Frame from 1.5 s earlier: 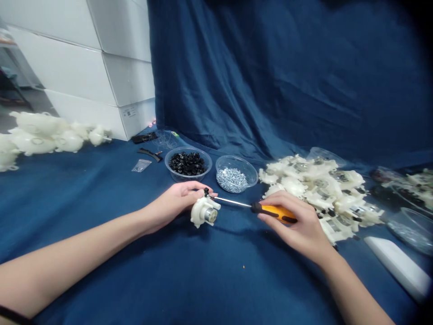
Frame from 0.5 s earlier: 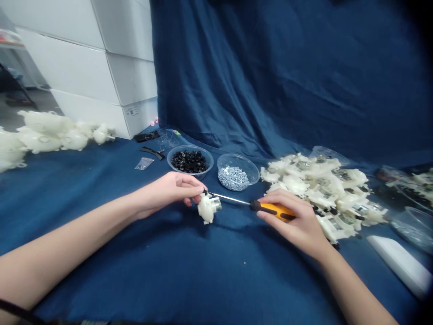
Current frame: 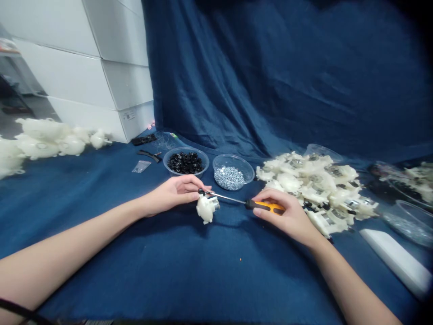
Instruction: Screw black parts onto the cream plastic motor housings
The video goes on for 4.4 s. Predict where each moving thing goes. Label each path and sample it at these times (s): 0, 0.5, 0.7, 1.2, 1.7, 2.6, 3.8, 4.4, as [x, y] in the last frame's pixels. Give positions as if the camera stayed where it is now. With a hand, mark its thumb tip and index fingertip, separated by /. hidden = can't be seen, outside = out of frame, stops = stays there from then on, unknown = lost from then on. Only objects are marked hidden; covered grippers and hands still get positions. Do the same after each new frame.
orange and black screwdriver: [254, 205] [253, 207] [253, 207] [252, 212] [253, 208] [252, 207] [252, 205] [247, 211]
cream motor housing with black part: [207, 208] [201, 215] [201, 215] [201, 219] [200, 219] [196, 213] [194, 203] [193, 204]
left hand: [201, 196]/[205, 191] [197, 201]/[202, 197] [197, 203]/[202, 197] [196, 206]/[201, 202] [196, 205]/[202, 201] [196, 196]/[203, 189] [195, 187]/[205, 187] [195, 184]/[207, 183]
right hand: [254, 210]/[254, 204] [254, 213]/[253, 206] [254, 213]/[253, 206] [255, 220]/[254, 209] [254, 215]/[252, 205] [254, 210]/[252, 205] [252, 211]/[254, 204] [247, 214]/[245, 210]

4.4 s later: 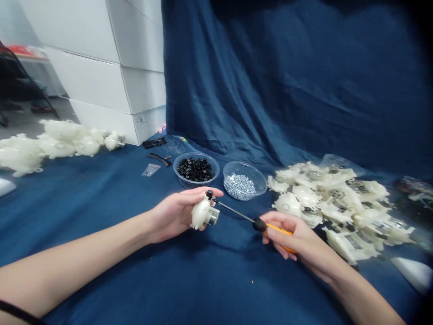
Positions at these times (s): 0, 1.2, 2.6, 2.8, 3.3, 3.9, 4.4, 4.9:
left hand: [206, 193]/[219, 192] [208, 191]/[214, 191] [207, 186]/[205, 197] [210, 189]/[207, 200] stops
right hand: [262, 231]/[258, 224] [267, 225]/[265, 218] [263, 236]/[261, 225] [263, 231]/[261, 236] [266, 235]/[260, 225] [262, 229]/[252, 241] [262, 233]/[256, 244] [265, 236]/[260, 225]

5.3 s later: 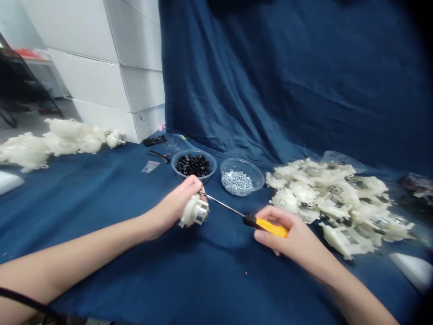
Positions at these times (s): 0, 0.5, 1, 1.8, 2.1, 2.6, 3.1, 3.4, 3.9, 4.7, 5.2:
orange and black screwdriver: [252, 220] [249, 226] [250, 221] [252, 221] [254, 219] [255, 222] [253, 227] [262, 239] [250, 222] [277, 228] [231, 199]
cream motor housing with black part: [194, 211] [195, 218] [193, 214] [198, 208] [196, 206] [197, 208] [198, 213] [200, 225] [197, 204] [189, 193] [188, 223]
left hand: [205, 183]/[201, 194] [207, 188]/[203, 198] [204, 184]/[202, 197] [214, 205]/[206, 196] [214, 208]/[204, 197] [217, 222]/[212, 206] [215, 225]/[212, 210] [217, 238]/[218, 217] [216, 217]/[211, 205] [212, 205]/[209, 188] [201, 189]/[214, 212]
right hand: [252, 228]/[253, 223] [253, 221]/[255, 243] [259, 230]/[254, 219] [249, 230]/[249, 234] [252, 227]/[249, 224] [259, 227]/[255, 214] [252, 229]/[255, 245] [258, 226]/[255, 251] [258, 231]/[255, 218] [282, 222]/[269, 236] [202, 213]/[206, 200]

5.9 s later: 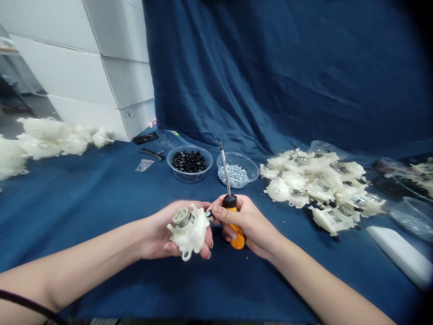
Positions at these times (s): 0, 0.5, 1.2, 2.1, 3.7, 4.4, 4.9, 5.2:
cream motor housing with black part: [189, 230] [184, 224] [189, 231] [185, 219] [184, 218] [202, 214] [198, 216] [198, 217]
left hand: [207, 204]/[208, 239] [208, 203]/[210, 217] [207, 197]/[203, 209] [206, 194]/[202, 202] [202, 197]/[202, 205] [218, 214]/[211, 199] [212, 219]/[211, 211] [212, 220]/[208, 217]
right hand: [212, 209]/[212, 215] [214, 208]/[212, 218] [210, 214]/[209, 213] [200, 215]/[207, 208] [203, 216]/[206, 210] [215, 202]/[210, 198] [216, 205]/[211, 197] [215, 205]/[209, 201]

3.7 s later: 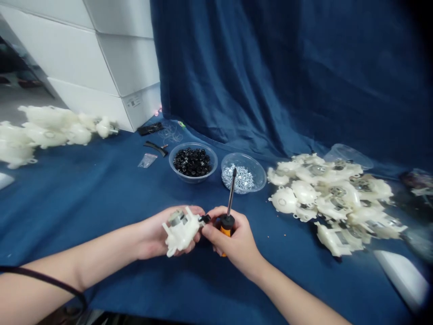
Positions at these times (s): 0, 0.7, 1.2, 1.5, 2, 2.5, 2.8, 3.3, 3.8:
orange and black screwdriver: [228, 219] [239, 216] [239, 224] [236, 224] [237, 222] [234, 216] [233, 218] [251, 204] [244, 220]
cream motor housing with black part: [182, 229] [200, 230] [196, 230] [196, 230] [197, 235] [198, 239] [200, 248] [198, 234] [204, 237]
left hand: [202, 207]/[201, 217] [216, 234]/[211, 214] [209, 236]/[209, 226] [210, 236]/[206, 231] [211, 238]/[202, 240] [213, 217]/[211, 225] [212, 228]/[215, 225] [207, 208]/[212, 210] [211, 236]/[215, 216]
right hand: [201, 234]/[205, 223] [214, 219]/[210, 212] [215, 222]/[211, 214] [214, 222]/[209, 217] [213, 221]/[209, 213] [212, 223]/[214, 218] [211, 223]/[210, 219] [230, 203]/[228, 201] [224, 229]/[222, 220]

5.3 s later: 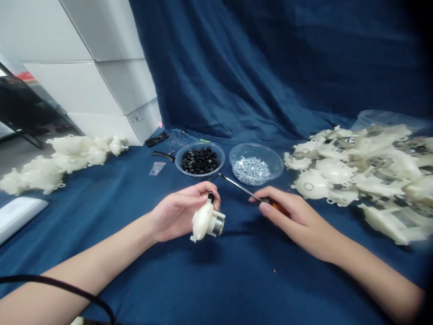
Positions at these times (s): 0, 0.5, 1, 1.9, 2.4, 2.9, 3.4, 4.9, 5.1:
orange and black screwdriver: [263, 201] [264, 203] [263, 205] [259, 207] [260, 209] [262, 212] [261, 216] [253, 206] [253, 209]
cream motor housing with black part: [206, 221] [205, 216] [204, 210] [204, 211] [203, 213] [205, 215] [204, 216] [209, 221] [207, 224]
left hand: [208, 198]/[215, 195] [205, 196]/[211, 190] [203, 192]/[207, 182] [203, 192]/[206, 180] [202, 193]/[205, 180] [203, 194]/[204, 183] [204, 195]/[207, 181] [216, 200]/[225, 224] [218, 204]/[226, 226]
right hand: [259, 204]/[252, 201] [263, 208]/[251, 199] [260, 208]/[248, 198] [256, 214]/[246, 198] [260, 213]/[247, 194] [259, 221]/[245, 204] [258, 224]/[246, 213] [230, 213]/[230, 214] [230, 220]/[232, 219]

